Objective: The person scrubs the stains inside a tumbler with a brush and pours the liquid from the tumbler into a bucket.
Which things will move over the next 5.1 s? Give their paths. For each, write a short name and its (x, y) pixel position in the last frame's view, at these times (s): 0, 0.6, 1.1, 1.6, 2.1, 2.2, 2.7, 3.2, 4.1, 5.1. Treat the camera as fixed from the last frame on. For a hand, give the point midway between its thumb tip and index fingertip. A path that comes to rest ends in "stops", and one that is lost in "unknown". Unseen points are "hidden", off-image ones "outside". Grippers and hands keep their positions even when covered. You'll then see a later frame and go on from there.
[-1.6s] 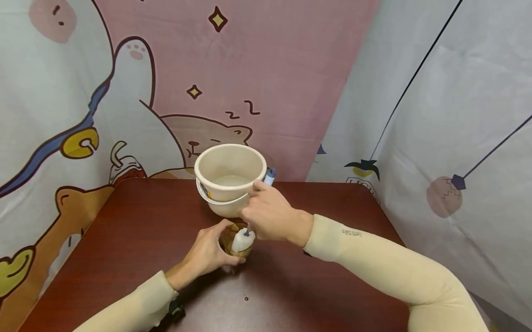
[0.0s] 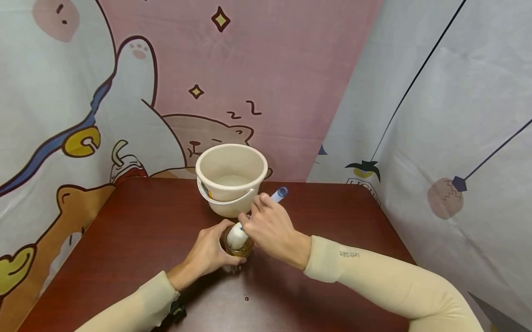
white sponge brush with blue handle: (256, 218) (265, 213) (267, 217) (263, 217) (265, 217) (265, 217) (266, 218) (271, 214) (283, 217) (289, 222)
right hand: (258, 220) (267, 216) (261, 223) (257, 224) (261, 224) (262, 225) (264, 226) (269, 219) (281, 221) (292, 225)

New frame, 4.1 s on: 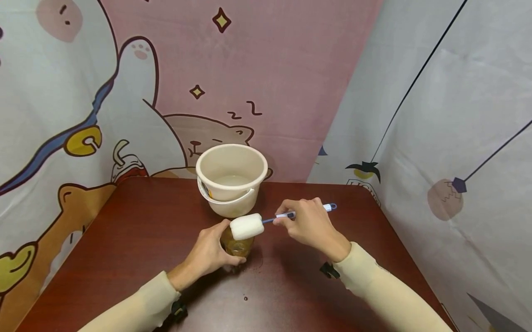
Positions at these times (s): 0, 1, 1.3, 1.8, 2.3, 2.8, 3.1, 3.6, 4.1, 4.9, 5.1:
white sponge brush with blue handle: (283, 217) (289, 222) (294, 220) (303, 218) (310, 219) (316, 219) (317, 220) (317, 221) (317, 225) stops
right hand: (281, 221) (291, 225) (297, 223) (307, 221) (313, 221) (318, 220) (318, 220) (319, 222) (319, 226) (316, 222) (314, 218)

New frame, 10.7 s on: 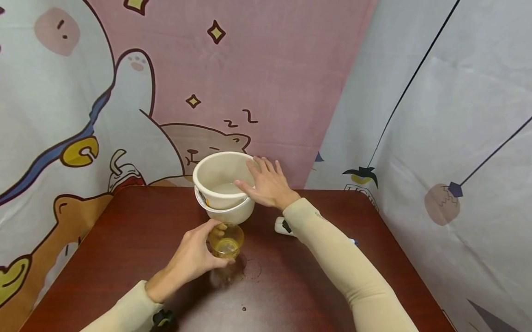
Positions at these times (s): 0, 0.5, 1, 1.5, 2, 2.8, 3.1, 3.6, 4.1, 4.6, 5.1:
amber glass tumbler: (225, 241) (218, 228) (210, 214) (206, 198) (205, 177) (206, 162) (207, 159) (208, 158) (207, 159) (210, 161) (212, 163)
left hand: (235, 245) (227, 232) (219, 219) (216, 201) (213, 181) (211, 163) (212, 161) (213, 158) (213, 158) (217, 158) (219, 158)

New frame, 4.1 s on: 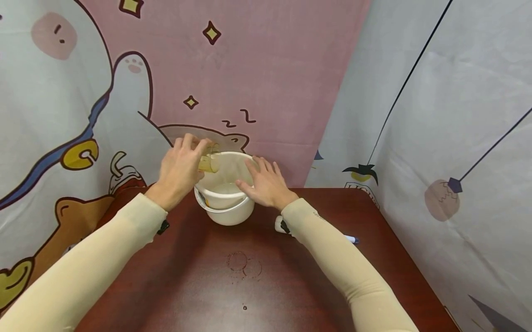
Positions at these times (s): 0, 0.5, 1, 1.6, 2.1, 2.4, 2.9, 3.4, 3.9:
amber glass tumbler: (205, 160) (208, 162) (210, 163) (211, 164) (210, 165) (208, 164) (207, 165) (206, 169) (208, 184)
left hand: (211, 158) (215, 159) (217, 158) (217, 154) (214, 161) (212, 163) (211, 165) (211, 171) (217, 185)

